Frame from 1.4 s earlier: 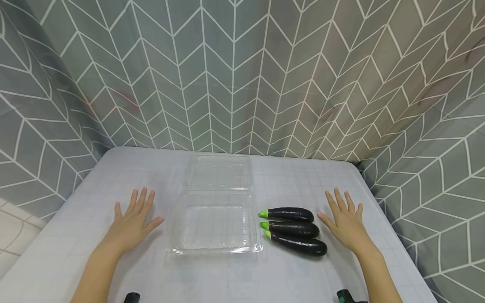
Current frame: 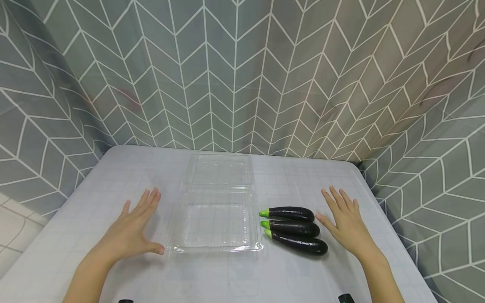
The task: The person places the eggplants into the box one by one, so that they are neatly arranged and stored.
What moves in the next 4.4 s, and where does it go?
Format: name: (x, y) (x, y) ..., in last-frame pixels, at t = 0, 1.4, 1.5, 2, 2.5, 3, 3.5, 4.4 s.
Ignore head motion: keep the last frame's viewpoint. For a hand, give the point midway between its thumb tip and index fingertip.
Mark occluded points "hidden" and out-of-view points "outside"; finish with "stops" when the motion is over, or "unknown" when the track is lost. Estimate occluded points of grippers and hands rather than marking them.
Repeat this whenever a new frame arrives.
left hand: (158, 223) (174, 234) (175, 234) (176, 235) (177, 228) stops
right hand: (320, 205) (313, 211) (312, 211) (309, 220) (309, 229) (310, 236) (309, 240) (306, 250)

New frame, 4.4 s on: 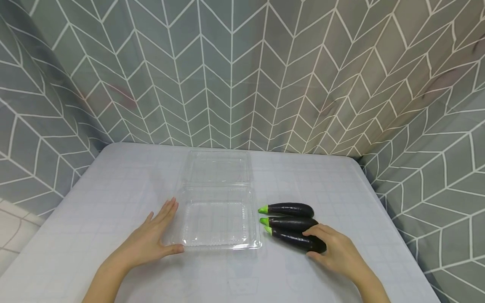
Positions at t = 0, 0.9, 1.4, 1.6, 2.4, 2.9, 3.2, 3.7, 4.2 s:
dark purple eggplant with green stem: (297, 240) (300, 226) (287, 214) (282, 211) (270, 205) (257, 200) (244, 202) (226, 206) (220, 205)
right hand: (306, 248) (309, 233) (298, 221) (294, 218) (281, 209) (267, 204) (255, 204) (238, 208) (231, 207)

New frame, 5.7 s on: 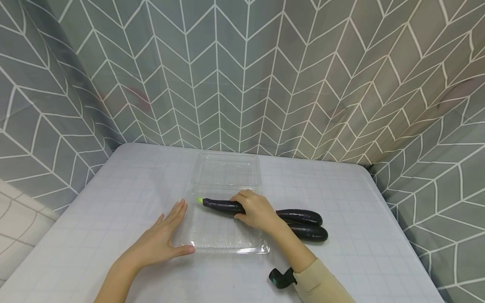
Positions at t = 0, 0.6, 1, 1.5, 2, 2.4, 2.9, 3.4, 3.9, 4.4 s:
right hand: (231, 211) (230, 209) (232, 207) (238, 206) (248, 208) (260, 209) (274, 214) (283, 216) (296, 219) (303, 222)

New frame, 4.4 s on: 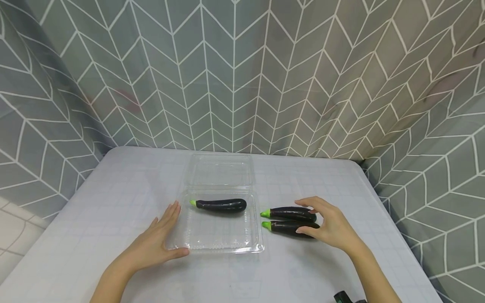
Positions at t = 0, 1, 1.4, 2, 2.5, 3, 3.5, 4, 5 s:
dark purple eggplant with green stem: (293, 228) (293, 228) (293, 228) (293, 227) (295, 228) (298, 220) (299, 215) (294, 211) (283, 203)
right hand: (296, 219) (303, 227) (304, 230) (303, 233) (306, 234) (309, 227) (310, 221) (304, 216) (293, 209)

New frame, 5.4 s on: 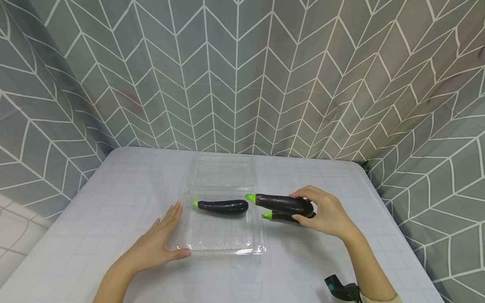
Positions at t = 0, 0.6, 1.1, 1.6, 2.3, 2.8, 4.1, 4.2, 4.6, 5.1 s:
dark purple eggplant with green stem: (282, 204) (275, 203) (266, 201) (258, 198) (249, 198) (240, 200) (220, 215) (220, 216) (221, 218) (222, 220)
right hand: (291, 210) (285, 208) (276, 206) (269, 203) (260, 201) (251, 203) (229, 218) (229, 218) (230, 220) (230, 223)

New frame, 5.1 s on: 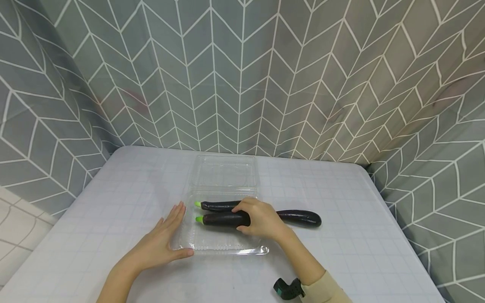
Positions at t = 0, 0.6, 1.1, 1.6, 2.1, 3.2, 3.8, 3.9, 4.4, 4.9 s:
right hand: (233, 223) (234, 227) (237, 218) (248, 216) (264, 212) (293, 208) (300, 209) (301, 209) (300, 211) (298, 216)

